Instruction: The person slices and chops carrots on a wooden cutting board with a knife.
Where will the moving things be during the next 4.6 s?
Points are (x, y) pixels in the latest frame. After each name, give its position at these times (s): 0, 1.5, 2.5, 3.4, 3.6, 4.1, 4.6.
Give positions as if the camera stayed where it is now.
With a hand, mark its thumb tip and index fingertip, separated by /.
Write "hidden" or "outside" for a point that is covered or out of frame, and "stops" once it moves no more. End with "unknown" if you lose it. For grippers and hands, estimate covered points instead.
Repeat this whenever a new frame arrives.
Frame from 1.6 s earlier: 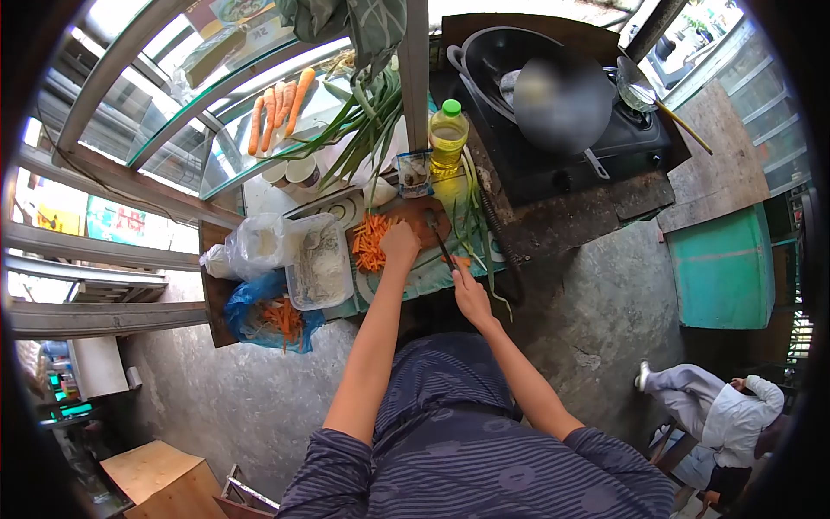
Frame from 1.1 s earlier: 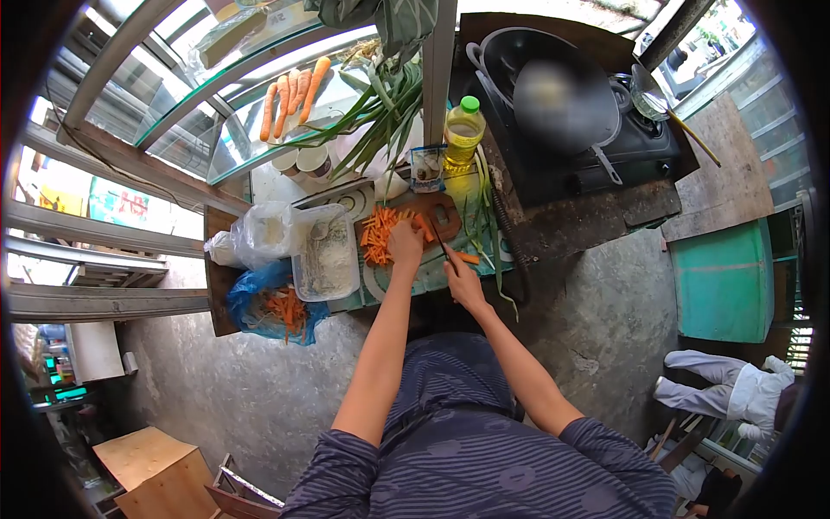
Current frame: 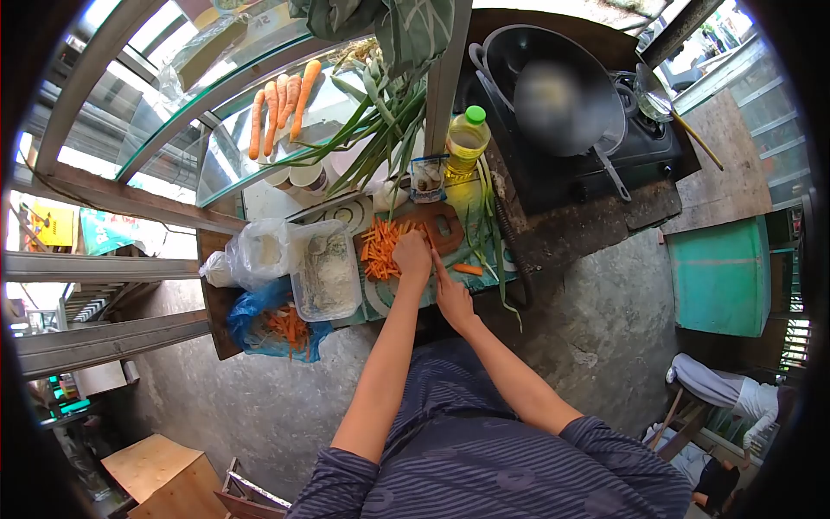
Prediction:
kitchen knife: (432, 252) (431, 247) (435, 255) (431, 251) (430, 251) (439, 254) (475, 246)
right hand: (437, 280)/(437, 251) (434, 269)/(435, 243) (441, 276)/(441, 256) (435, 274)/(438, 249) (434, 274)/(436, 247) (442, 268)/(443, 249) (481, 264)/(480, 248)

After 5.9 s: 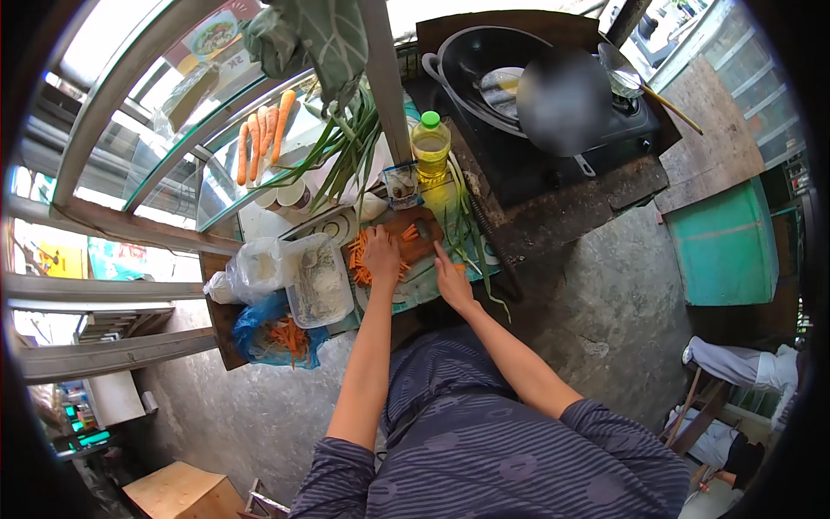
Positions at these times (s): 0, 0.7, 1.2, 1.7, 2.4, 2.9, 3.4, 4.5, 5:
kitchen knife: (434, 243) (465, 246) (488, 249) (434, 249) (420, 248) (417, 243) (421, 252) (415, 245) (425, 257)
short carrot piece: (459, 267) (459, 267) (410, 239) (409, 239) (409, 239) (408, 238) (410, 238) (405, 234) (412, 242)
left hand: (391, 234)/(384, 230) (456, 276)/(458, 266) (414, 244)/(408, 242) (410, 243)/(403, 242) stops
right hand: (433, 263)/(434, 243) (532, 254)/(534, 234) (495, 268)/(490, 250) (446, 267)/(441, 252) (429, 277)/(427, 250) (426, 271)/(422, 243) (430, 281)/(429, 256) (430, 278)/(422, 248) (436, 288)/(432, 261)

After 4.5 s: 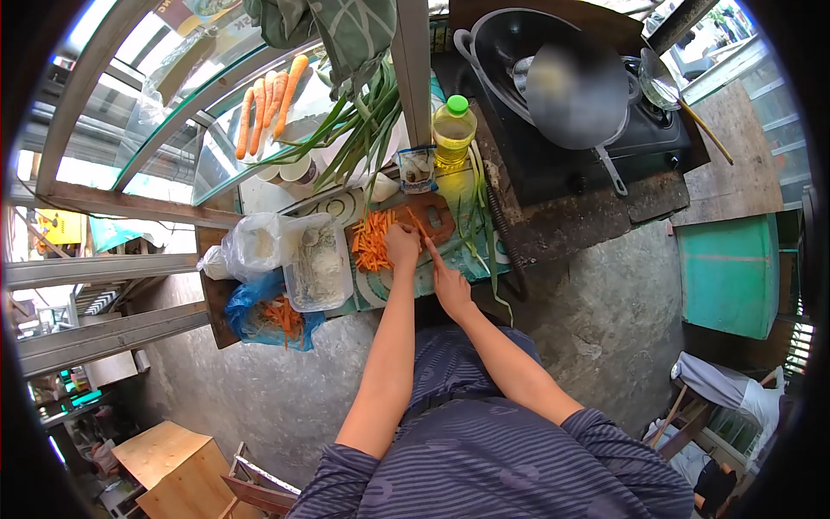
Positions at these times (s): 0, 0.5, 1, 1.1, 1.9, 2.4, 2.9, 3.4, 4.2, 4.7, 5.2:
kitchen knife: (424, 235) (438, 256) (450, 247) (461, 238) (425, 237) (426, 246) (366, 285) (410, 266) hidden hidden (386, 292)
left hand: (413, 229)/(413, 236) (414, 230)/(413, 235) (405, 229)/(406, 215) (412, 228)/(423, 212) (415, 231)/(409, 225) (412, 230)/(399, 223) (385, 294)/(382, 288) (382, 288)/(379, 283) (375, 289)/(366, 285) (399, 274)/(397, 268) (394, 263)/(397, 258)
right hand: (436, 271)/(432, 240) (441, 283)/(440, 254) (454, 273)/(451, 248) (461, 273)/(460, 250) (436, 264)/(433, 237) (444, 258)/(447, 233) (416, 271)/(414, 245) (460, 238)/(460, 219) (374, 223)/(355, 211) (389, 230)/(368, 215) (425, 254)/(422, 246)

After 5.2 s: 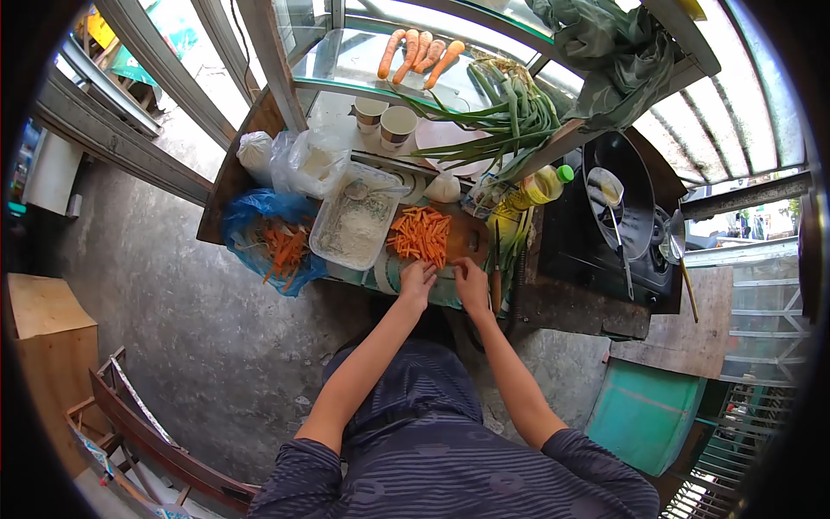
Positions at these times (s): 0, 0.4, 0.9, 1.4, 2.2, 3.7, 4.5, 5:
wooden cutting board: (442, 236) (442, 236) (442, 236) (442, 236) (444, 238) (414, 223) (460, 217) (477, 245)
pile of carrot strips: (420, 235) (420, 235) (420, 235) (420, 235) (424, 233) (384, 221) (351, 219) (351, 219)
left hand: (426, 260)/(424, 258) (424, 253)/(422, 248) (403, 266)/(393, 255) (426, 258)/(423, 261) (416, 242)/(416, 247) (362, 249)/(362, 246) (384, 291)/(373, 282) (400, 275)/(391, 273)
right hand: (458, 268)/(457, 260) (436, 272)/(451, 269) (442, 266)/(448, 267) (455, 256)/(457, 260) (475, 242)/(494, 234) (441, 224)/(469, 203) (505, 228)/(520, 219) (513, 265)/(518, 263)

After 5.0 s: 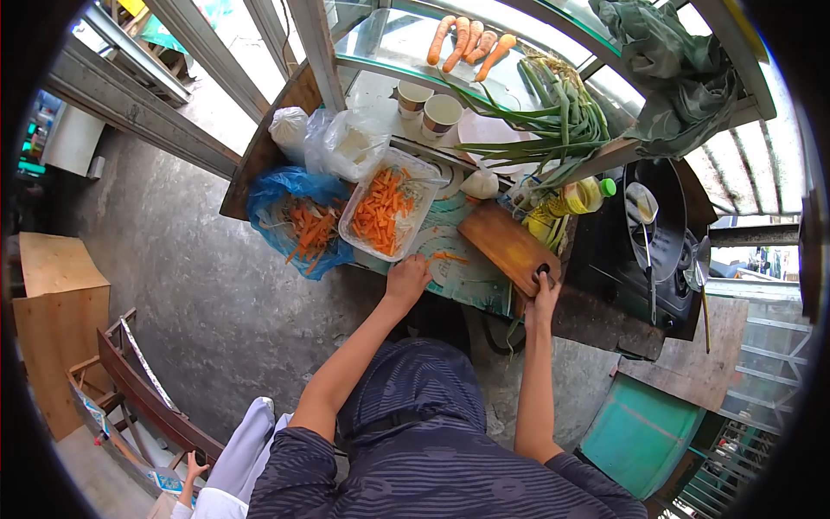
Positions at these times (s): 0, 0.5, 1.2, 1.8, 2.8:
wooden cutting board: (508, 247) (500, 251) (501, 256) (457, 252) (487, 253)
left hand: (428, 270)/(419, 267) (428, 241)/(421, 228) (445, 277)/(444, 273) (401, 202)/(391, 200) (393, 274)/(389, 274)
right hand: (543, 273)/(548, 271) (527, 286)/(529, 285) (541, 280)/(538, 277) (508, 269)/(516, 258) (446, 219)/(445, 203)

